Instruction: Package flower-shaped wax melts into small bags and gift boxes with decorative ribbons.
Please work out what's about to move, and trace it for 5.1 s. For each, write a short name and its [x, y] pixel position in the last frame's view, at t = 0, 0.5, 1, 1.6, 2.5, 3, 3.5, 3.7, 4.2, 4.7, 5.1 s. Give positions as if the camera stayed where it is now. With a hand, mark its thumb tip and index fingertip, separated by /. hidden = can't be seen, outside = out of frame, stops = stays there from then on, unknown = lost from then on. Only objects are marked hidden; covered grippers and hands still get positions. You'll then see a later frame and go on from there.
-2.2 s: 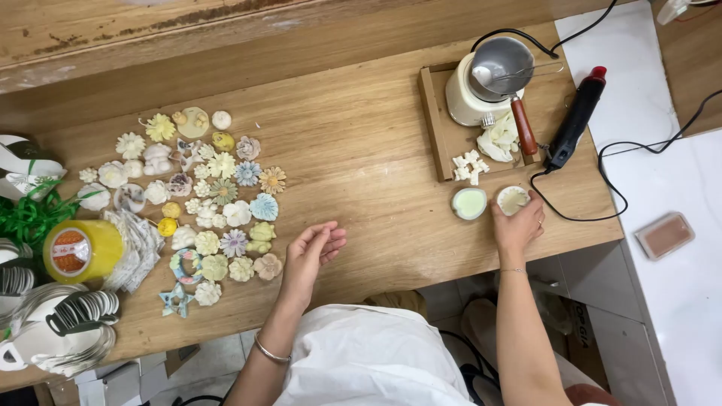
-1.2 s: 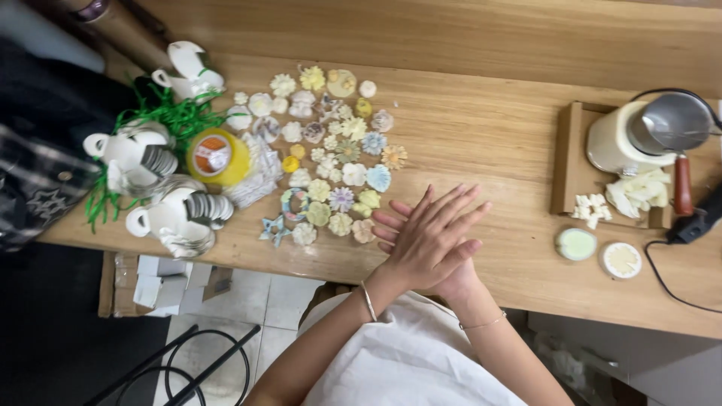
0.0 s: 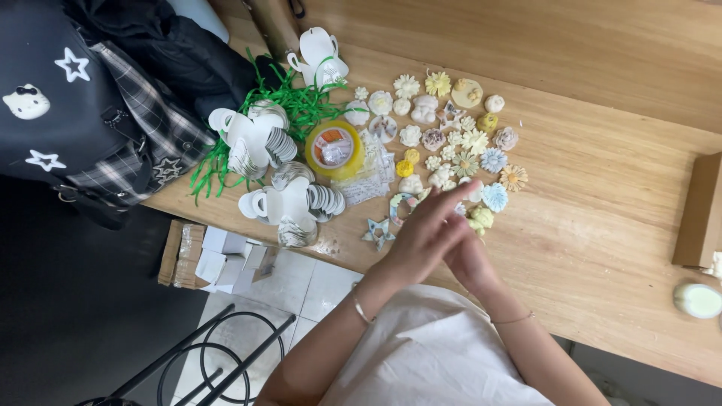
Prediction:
yellow tape roll: [334, 150] [334, 150] [336, 145] [326, 112] [260, 128] [311, 79] outside outside [200, 91] [248, 61] [245, 36]
left hand: [462, 220]/[473, 178] [367, 183]/[363, 153] [345, 169]/[341, 154] [329, 146]/[318, 127] [263, 241]/[246, 185] [338, 224]/[326, 144] [102, 73]/outside outside [163, 110]/[165, 77] [241, 66]/[221, 50] [252, 46]/[226, 33]
right hand: [452, 221]/[446, 209] [548, 240]/[530, 225] [506, 238]/[492, 232] [475, 224]/[458, 220] [415, 258]/[404, 241] unknown

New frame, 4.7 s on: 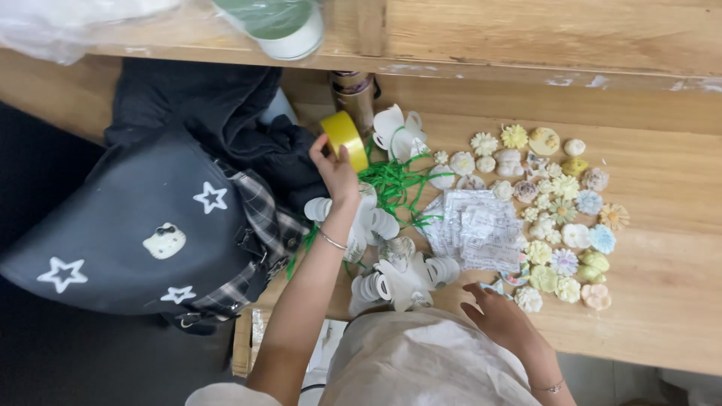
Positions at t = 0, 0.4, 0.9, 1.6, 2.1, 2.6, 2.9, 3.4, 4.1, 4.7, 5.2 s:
yellow tape roll: [344, 141] [331, 117] [331, 112] [360, 124] stops
small printed plastic bag: [487, 233] [487, 233] [504, 231] [554, 250] [582, 249] [606, 306] [607, 279] [576, 269] [583, 249] [609, 294] [608, 297]
left hand: [344, 147]/[325, 136] [339, 125]/[316, 119] [346, 118]/[315, 116] [562, 251]/[528, 218] [565, 228]/[575, 224] [665, 301]/[672, 273] [632, 293]/[633, 239] [570, 255]/[564, 236] [445, 280]/[432, 254] [634, 317]/[628, 274] [636, 330]/[646, 257]
right hand: [464, 305]/[466, 288] [484, 294]/[488, 278] [526, 249]/[542, 254] [588, 272]/[586, 265] [642, 271]/[635, 262] [634, 308]/[617, 278] [631, 285]/[634, 274] [613, 282]/[619, 278] [624, 272]/[637, 273] [630, 309]/[629, 301] [627, 325]/[595, 283]

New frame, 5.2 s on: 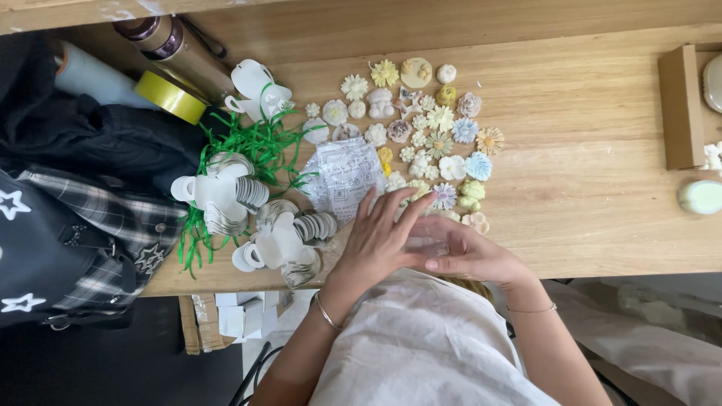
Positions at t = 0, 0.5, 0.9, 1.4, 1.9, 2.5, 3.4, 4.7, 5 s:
small printed plastic bag: [426, 239] [413, 230] [414, 224] [420, 225] [419, 235] [438, 252] [444, 251] [445, 239] [445, 243]
peach flower wax melt: [476, 223] [478, 224] [479, 221] [493, 183] [448, 172] [462, 173] [464, 170] [458, 163] [461, 162]
left hand: [434, 268]/[433, 197] [412, 259]/[417, 186] [418, 249]/[411, 178] [439, 253]/[415, 175] [436, 267]/[424, 182] [456, 292]/[456, 206] [457, 291]/[462, 216] [457, 277]/[468, 205] [456, 280]/[469, 212]
right hand: [425, 265]/[408, 228] [494, 233]/[493, 216] [467, 238]/[488, 210] [481, 206]/[502, 164] [491, 175]/[464, 142] [496, 158]/[456, 143] [493, 158]/[469, 130] [466, 189]/[476, 142] [477, 180]/[474, 141]

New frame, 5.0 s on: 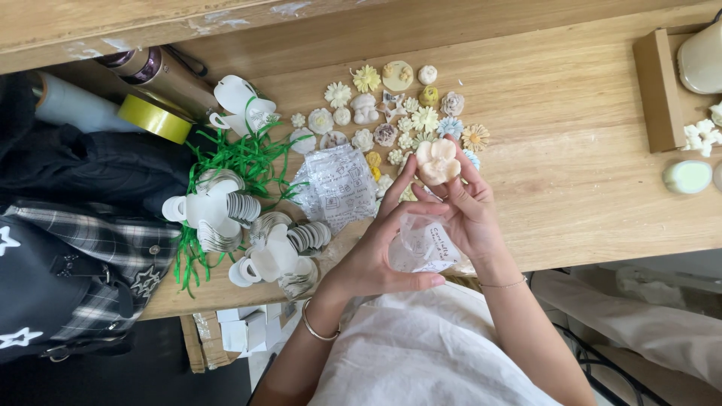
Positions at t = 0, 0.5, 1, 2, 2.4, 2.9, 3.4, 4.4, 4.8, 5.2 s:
small printed plastic bag: [424, 245] [430, 254] [425, 252] [433, 263] [392, 227] [400, 221] [421, 213] [416, 201] [403, 187] [423, 211]
peach flower wax melt: [438, 161] [447, 164] [437, 169] [451, 163] [435, 175] [412, 206] [422, 203] [403, 208] [389, 200] [419, 219]
left hand: [438, 281]/[445, 212] [444, 290]/[453, 225] [439, 287]/[451, 223] [446, 296]/[459, 235] [410, 260]/[398, 177] [395, 244]/[399, 160] [424, 249]/[415, 160] [406, 200]/[407, 185] [397, 194]/[399, 179] [397, 209]/[400, 192]
right hand: [454, 178]/[449, 140] [476, 170]/[453, 150] [448, 196]/[455, 142] [482, 159]/[448, 148] [463, 163]/[442, 169] [437, 199]/[428, 195] [443, 190]/[443, 182] [437, 214]/[446, 173] [452, 209]/[473, 167] [462, 203]/[486, 170]

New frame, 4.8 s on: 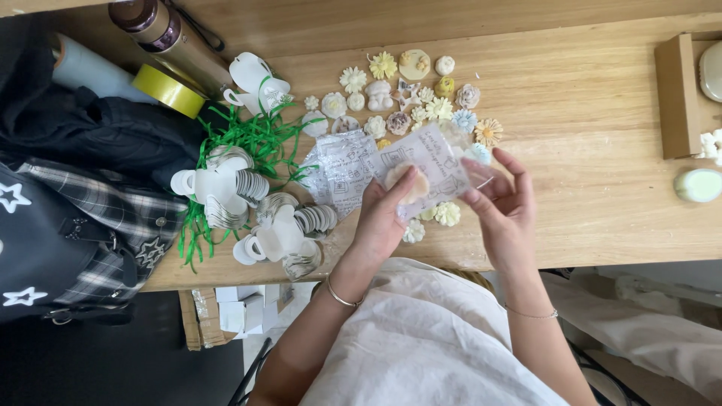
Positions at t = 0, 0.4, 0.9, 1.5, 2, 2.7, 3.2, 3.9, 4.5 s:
small printed plastic bag: [422, 170] [441, 195] [445, 187] [443, 189] [449, 205] [447, 222] [388, 230] [267, 243] [274, 247]
peach flower wax melt: [407, 183] [437, 203] [444, 191] [442, 190] [451, 218] [452, 226] [391, 230] [270, 239] [279, 243]
left hand: [415, 177]/[417, 163] [415, 192]/[418, 176] [435, 202]/[417, 145] [420, 183]/[410, 177] [449, 237]/[449, 172] [446, 233]/[438, 206] [393, 237]/[372, 219] [250, 255]/[227, 249] [245, 262]/[221, 254]
right hand: [471, 194]/[495, 154] [482, 189]/[508, 156] [485, 187]/[485, 174] [482, 182]/[484, 175] [487, 178]/[490, 165] [475, 201]/[464, 197] [423, 179]/[404, 180] [288, 236]/[284, 217] [289, 239]/[303, 232]

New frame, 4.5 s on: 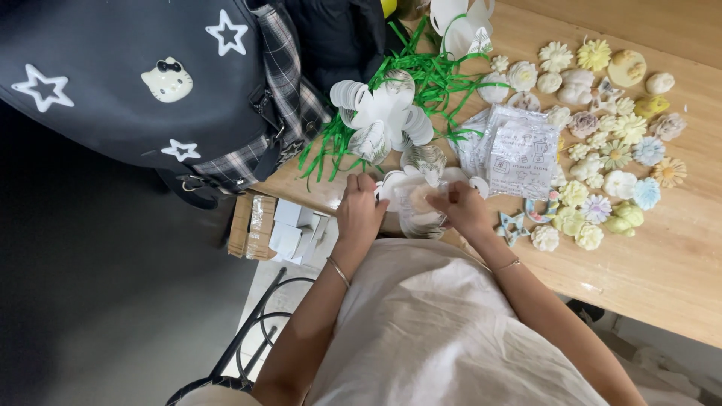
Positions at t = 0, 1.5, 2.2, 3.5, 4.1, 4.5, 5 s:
green and white folding gift box: [413, 194] [420, 195] [423, 197] [497, 210] [655, 262] [641, 276] [642, 274]
left hand: [387, 204]/[371, 186] [401, 211]/[392, 199] [407, 204]/[397, 198] [506, 227]/[512, 175] [666, 290]/[676, 241] [675, 303]/[661, 262] [655, 282]/[689, 260]
right hand: [429, 199]/[442, 198] [458, 194]/[465, 200] [437, 203]/[452, 189] [522, 231]/[541, 195] [708, 301]/outside [697, 289]/[695, 282] [682, 295]/[680, 282]

